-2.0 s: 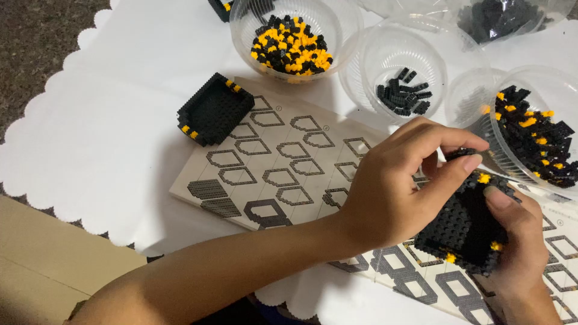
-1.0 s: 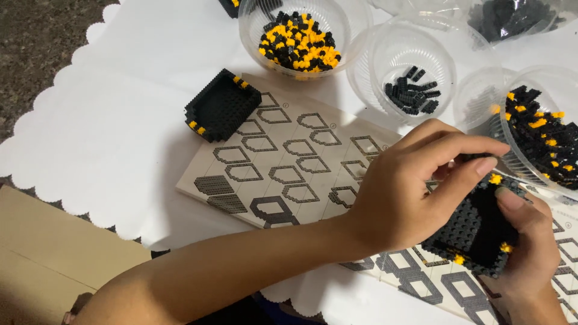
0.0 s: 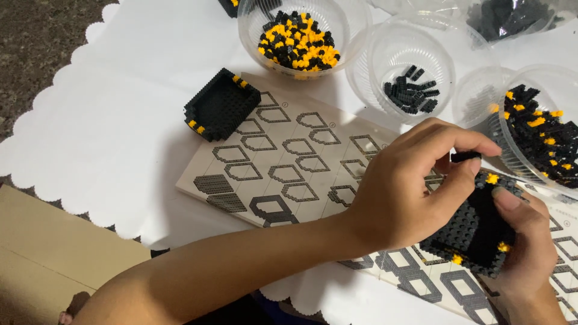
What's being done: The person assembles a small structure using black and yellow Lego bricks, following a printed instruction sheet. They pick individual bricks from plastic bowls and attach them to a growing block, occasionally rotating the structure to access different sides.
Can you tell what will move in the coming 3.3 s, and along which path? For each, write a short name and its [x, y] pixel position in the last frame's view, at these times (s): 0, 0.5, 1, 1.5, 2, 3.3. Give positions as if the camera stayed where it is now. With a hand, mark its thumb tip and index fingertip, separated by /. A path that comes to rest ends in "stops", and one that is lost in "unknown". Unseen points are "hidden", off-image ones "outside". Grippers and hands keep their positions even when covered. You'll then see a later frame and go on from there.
black and yellow arch-shaped brick structure: [471, 223] [471, 223] [472, 232] [470, 230] [474, 226] [546, 287]
small oblong black brick: [465, 156] [467, 154] [501, 172] [497, 174] [465, 159] hidden
printed instruction sheet: [377, 206] [377, 206] [377, 206] [377, 206] [377, 206] [391, 212]
left hand: [468, 163]/[491, 153] [474, 162]/[492, 149] [496, 182]/[513, 166] [490, 184]/[514, 166] [460, 160]/[484, 155] [389, 222]/[397, 232]
right hand: [507, 198]/[498, 200] [501, 199]/[485, 190] [515, 216]/[481, 179] [507, 215]/[475, 193] [511, 214]/[464, 178] outside/[488, 244]

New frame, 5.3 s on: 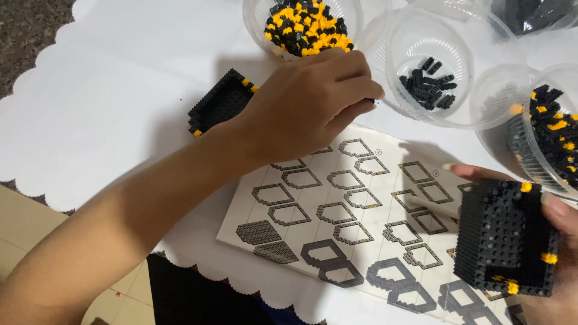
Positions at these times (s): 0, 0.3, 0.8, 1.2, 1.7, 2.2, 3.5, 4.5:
black and yellow arch-shaped brick structure: hidden [496, 235] [472, 230] [415, 235] [405, 231] [400, 231] [400, 233] [396, 222]
small oblong black brick: [370, 100] [370, 104] [370, 109] hidden hidden hidden hidden [436, 184]
left hand: [369, 101]/[372, 97] [371, 106]/[373, 103] [366, 104]/[372, 110] [355, 107]/[372, 112] [348, 114]/[376, 117] [343, 110]/[377, 116] [422, 196]/[453, 189] [422, 174]/[441, 172]

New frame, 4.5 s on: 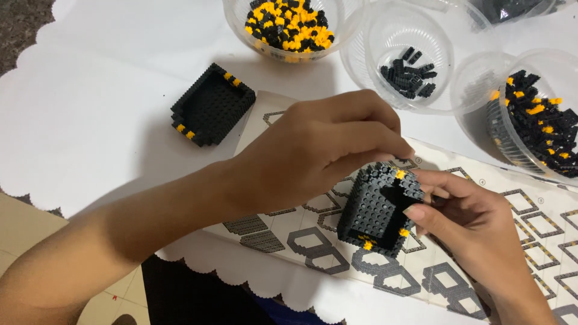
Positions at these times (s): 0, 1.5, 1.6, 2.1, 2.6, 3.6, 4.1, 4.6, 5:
black and yellow arch-shaped brick structure: [379, 209] [379, 214] [379, 214] [379, 213] [381, 209] [380, 212] [382, 210] [397, 203] [399, 200]
left hand: [390, 154]/[408, 151] [389, 183]/[396, 183] [386, 181]/[397, 182] [393, 184]/[399, 175] [397, 164]/[407, 162] [390, 182]/[395, 183] [377, 193]/[405, 165] [354, 219]/[359, 223] [352, 222]/[362, 226]
right hand: [410, 209]/[408, 175] [409, 214]/[405, 175] [409, 213]/[405, 176] [408, 214]/[406, 175] [408, 212]/[403, 175] [407, 213]/[405, 175] [407, 210]/[400, 175] [413, 209]/[419, 171] [417, 205]/[424, 167]

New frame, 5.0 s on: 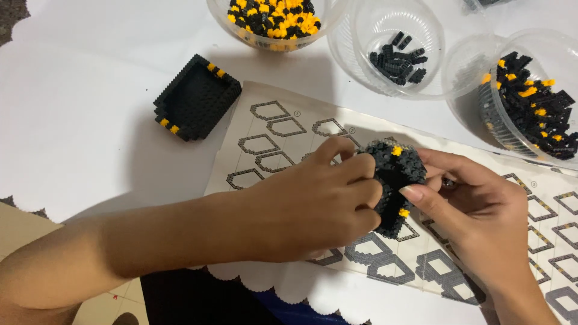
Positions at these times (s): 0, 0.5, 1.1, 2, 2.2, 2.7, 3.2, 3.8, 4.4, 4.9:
black and yellow arch-shaped brick structure: [387, 188] [389, 183] [382, 179] [363, 187] [361, 187] [356, 187] stops
small oblong black brick: hidden hidden [361, 81] [354, 88] [353, 92] [341, 105] [335, 120] [333, 128] stops
tiny black brick: hidden hidden hidden hidden hidden [459, 164] [385, 137] stops
left hand: [341, 212]/[352, 215] [341, 192]/[351, 204] [365, 93]/[368, 78] [356, 98]/[358, 85] [355, 102]/[359, 90] [348, 110]/[359, 103] [329, 123]/[353, 117] [334, 71]/[342, 65] [289, 86]/[284, 71] [303, 88]/[295, 78]
right hand: [408, 193]/[414, 154] [408, 189]/[415, 153] [414, 184]/[418, 151] [394, 193]/[397, 166] [391, 190]/[400, 197] [455, 174]/[434, 133] [453, 160]/[433, 134] [496, 138]/[491, 122] [502, 129]/[501, 114] [501, 129]/[510, 111]

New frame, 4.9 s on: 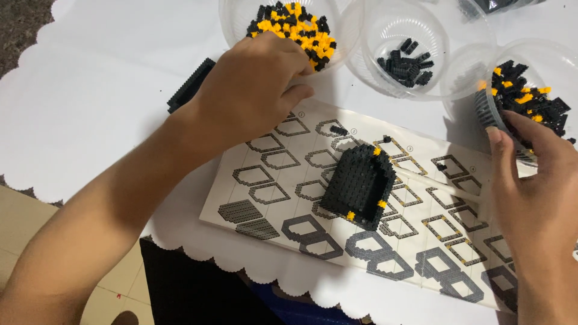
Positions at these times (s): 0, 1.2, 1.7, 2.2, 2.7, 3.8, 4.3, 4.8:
black and yellow arch-shaped brick structure: [359, 186] [359, 186] [359, 186] [359, 186] [359, 186] [296, 165] [266, 169] [265, 175]
left hand: [310, 90]/[302, 82] [323, 85]/[306, 81] [314, 70]/[313, 72] [296, 58]/[317, 52] [306, 58]/[309, 64] [311, 182]/[292, 168] [289, 183]/[276, 168] [275, 149]/[279, 139]
right hand: [498, 132]/[506, 115] [519, 129]/[525, 117] [520, 131]/[531, 112] [527, 131]/[532, 111] [524, 129]/[525, 112] [503, 124]/[501, 120] [506, 127]/[502, 126] [505, 131]/[508, 121]

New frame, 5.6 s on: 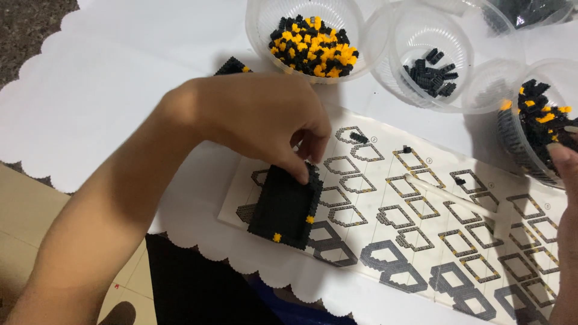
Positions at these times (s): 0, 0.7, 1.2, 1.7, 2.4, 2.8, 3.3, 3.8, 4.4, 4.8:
black and yellow arch-shaped brick structure: [286, 204] [283, 204] [307, 212] [367, 229] [408, 215] [467, 191] [440, 181] [435, 180] [439, 180] [434, 181]
small oblong black brick: hidden [381, 119] [379, 60] [393, 146] [382, 59] [384, 44] [388, 83] [391, 108] [384, 143] [390, 148]
left hand: [310, 180]/[309, 165] [387, 139]/[386, 116] [373, 61]/[391, 55] [386, 142]/[398, 145] [370, 54]/[399, 47] [374, 50]/[395, 47] [388, 92]/[399, 88] [390, 118]/[396, 113] [383, 158]/[393, 143] [392, 163]/[399, 149]
right hand: [557, 149]/[563, 134] [388, 123]/[449, 82] [308, 260]/[353, 156] [362, 265]/[399, 185] [406, 258]/[434, 180] [486, 229]/[479, 153] [441, 223]/[472, 139] [431, 223]/[467, 141] [427, 221]/[474, 145] [422, 223]/[469, 150]

